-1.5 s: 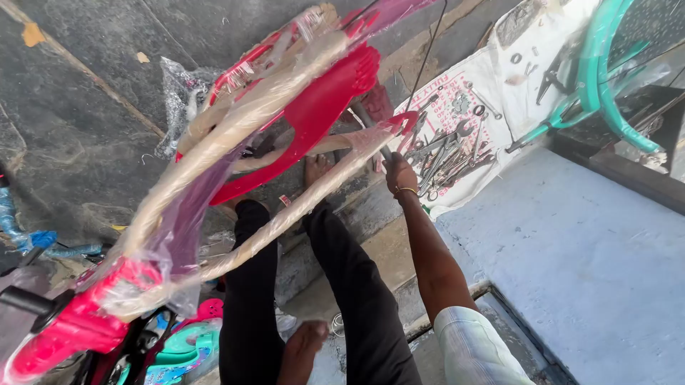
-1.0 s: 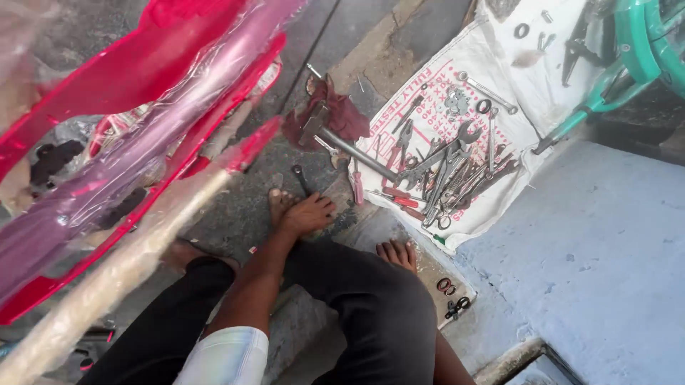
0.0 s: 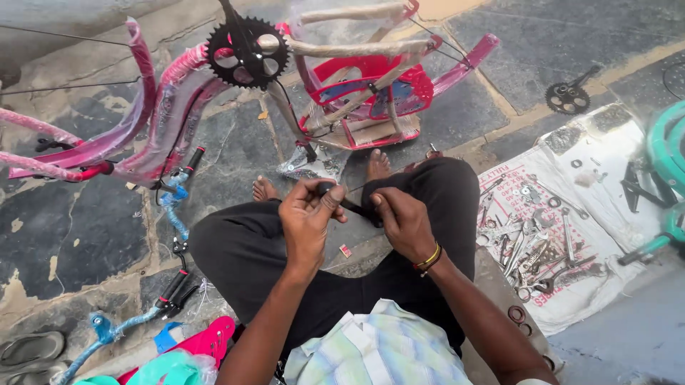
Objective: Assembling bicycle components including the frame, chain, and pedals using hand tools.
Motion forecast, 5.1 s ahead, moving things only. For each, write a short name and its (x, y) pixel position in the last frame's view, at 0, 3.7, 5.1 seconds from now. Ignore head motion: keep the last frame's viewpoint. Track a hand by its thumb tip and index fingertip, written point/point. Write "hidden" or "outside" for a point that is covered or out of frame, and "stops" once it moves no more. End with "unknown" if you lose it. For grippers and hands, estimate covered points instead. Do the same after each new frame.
black crank arm: (349, 204) hidden (228, 18)
right hand: (375, 201)/(376, 195) (451, 143)/(450, 146) (309, 213)/(312, 208)

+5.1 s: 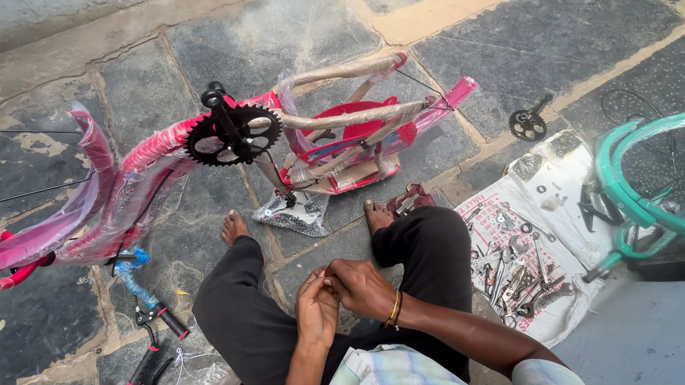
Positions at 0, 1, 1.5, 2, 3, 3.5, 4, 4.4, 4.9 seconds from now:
hammer with dark handle: hidden hidden hidden hidden (414, 231) (444, 213) (176, 112) (129, 99) (96, 38)
black crank arm: (215, 90) (215, 90) (205, 141) (208, 139) (171, 150) (150, 157) stops
black chainring with crank: (233, 134) (233, 134) (233, 134) (233, 134) (233, 134) (233, 134) (227, 203) (228, 184) (251, 177)
left hand: (318, 271)/(328, 269) (175, 137)/(172, 135) (198, 145)/(198, 139) (203, 143)/(201, 138) (219, 145)/(217, 139) (15, 117)/(47, 123) (108, 252)/(105, 239) (66, 260)/(56, 242) (84, 245)/(123, 259)
right hand: (328, 282)/(330, 275) (239, 117)/(243, 116) (221, 134)/(225, 133) (222, 138)/(224, 142) (421, 243)/(431, 239) (449, 228)/(464, 233) (261, 95)/(269, 78) (219, 89)/(235, 82) (202, 72)/(246, 77)

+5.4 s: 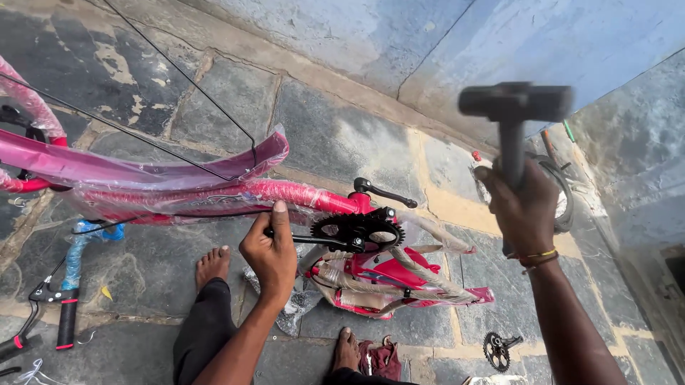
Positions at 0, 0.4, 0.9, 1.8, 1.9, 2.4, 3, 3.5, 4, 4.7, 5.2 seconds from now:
hammer with dark handle: (512, 152) (415, 187) (438, 197) (438, 381) outside (390, 373) (424, 384) (424, 384) (424, 384) hidden hidden
black chainring with crank: (358, 232) (357, 235) (359, 234) hidden hidden hidden hidden hidden (345, 223) stops
small silver open-end wrench: hidden hidden hidden (384, 327) (384, 327) (384, 327) (384, 327) (384, 327) (374, 344) outside (362, 336)
left hand: (279, 207)/(280, 233) (280, 208)/(281, 237) (283, 206)/(283, 233) outside outside outside outside outside outside (366, 284)/(406, 288) (323, 270)/(390, 269)
right hand: (481, 175)/(492, 185) (416, 213)/(435, 220) (449, 206)/(459, 213) (415, 384)/outside outside outside/(360, 383) (382, 330)/(386, 327) (372, 355)/(377, 357) (366, 357)/(374, 349) (498, 380)/(483, 361) (353, 336)/(359, 320)

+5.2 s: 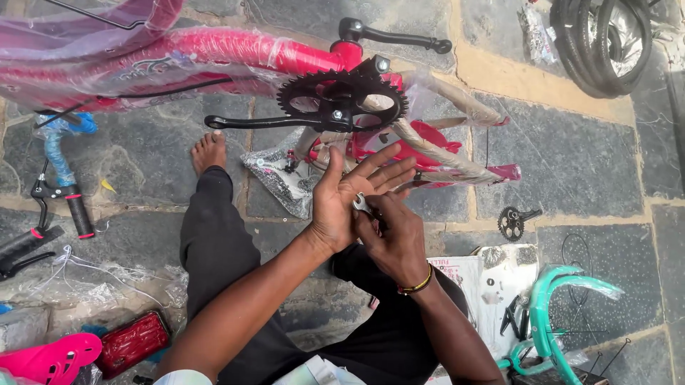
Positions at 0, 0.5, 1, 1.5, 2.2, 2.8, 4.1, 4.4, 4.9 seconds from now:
black crank arm: (394, 37) (394, 37) (394, 37) (394, 37) outside outside outside stops
black chainring with crank: (341, 102) (341, 102) (341, 102) (341, 102) (362, 107) (358, 127) (372, 119) (377, 120) (364, 120)
small silver open-end wrench: (367, 209) (367, 210) (367, 204) (372, 204) (457, 22) (389, 30) (389, 41) (404, 24) (387, 19)
left hand: (327, 148)/(400, 148) (340, 158)/(395, 159) (331, 158)/(385, 155) (340, 164)/(384, 158) (343, 156)/(340, 152) (387, 169)/(388, 175) (386, 169)/(379, 184) (387, 169)/(379, 183) (365, 150)/(381, 163)
right hand: (360, 215)/(367, 201) (363, 216)/(366, 197) (357, 210)/(361, 194) (363, 207)/(366, 197) (429, 40)/(432, 36) (369, 54)/(371, 48) (397, 42)/(391, 43) (415, 30)/(398, 21) (407, 21)/(383, 25)

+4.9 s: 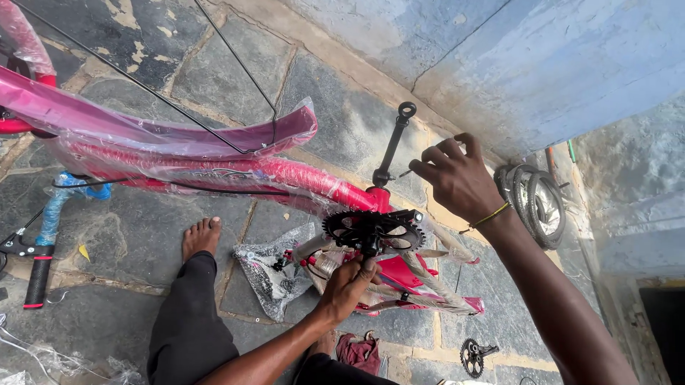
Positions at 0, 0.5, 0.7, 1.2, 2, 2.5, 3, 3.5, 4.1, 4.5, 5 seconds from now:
black crank arm: (394, 142) (394, 142) (394, 142) (394, 142) (394, 142) (394, 142) (394, 142) (394, 142) (394, 142) (430, 171) (436, 118)
black chainring with crank: (374, 232) (372, 234) (375, 235) (377, 233) (374, 231) (368, 232) (372, 233) (372, 231) (369, 229) (386, 221) (362, 167)
small silver open-end wrench: (420, 167) (415, 151) (417, 149) (408, 163) (418, 166) (410, 186) (413, 171) (406, 169) (399, 154) (519, 269) outside
left hand: (370, 262)/(377, 274) (362, 261)/(368, 284) (364, 262)/(369, 285) (366, 261)/(365, 283) (360, 258)/(360, 280) (356, 256)/(355, 279) (359, 256)/(358, 278) (359, 256)/(357, 276) (363, 262)/(360, 269) (330, 240)/(331, 235) (280, 311)/(284, 302)
right hand: (433, 171)/(413, 167) (415, 173)/(400, 168) (416, 173)/(399, 165) (407, 172)/(397, 167) (413, 181)/(407, 171) (429, 191)/(426, 189) (432, 165)/(423, 163) (420, 158)/(414, 149) (423, 117)/(417, 109) (563, 251)/(563, 244) outside

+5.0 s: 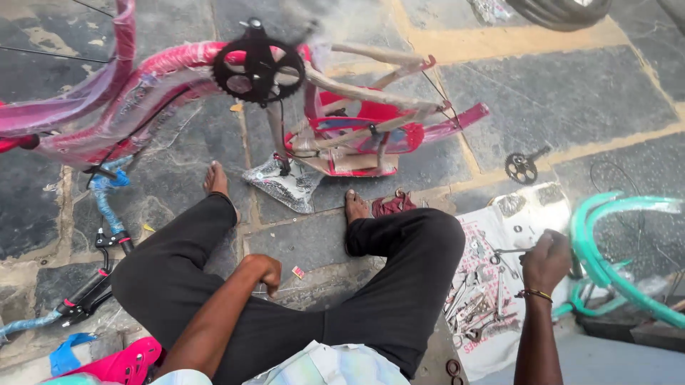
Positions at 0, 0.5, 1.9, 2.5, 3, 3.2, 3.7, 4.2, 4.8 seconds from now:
pink-handled pliers: hidden (388, 272) (325, 182) (230, 186) (237, 183) (242, 182) (241, 183) (246, 181) (227, 179)
left hand: (268, 268)/(270, 260) (278, 377)/(277, 360) (167, 136)/(174, 136) (170, 141)/(166, 134) (170, 143)/(167, 137) (164, 138)/(172, 136) (168, 139)/(168, 137) (163, 141)/(169, 134) (140, 127)/(169, 126)
right hand: (546, 234)/(544, 233) (444, 280)/(447, 280) (351, 192)/(344, 188) (231, 194)/(232, 191) (233, 190)/(230, 191) (236, 188)/(234, 190) (235, 184)/(231, 187) (239, 183)/(235, 186) (225, 210)/(229, 204)

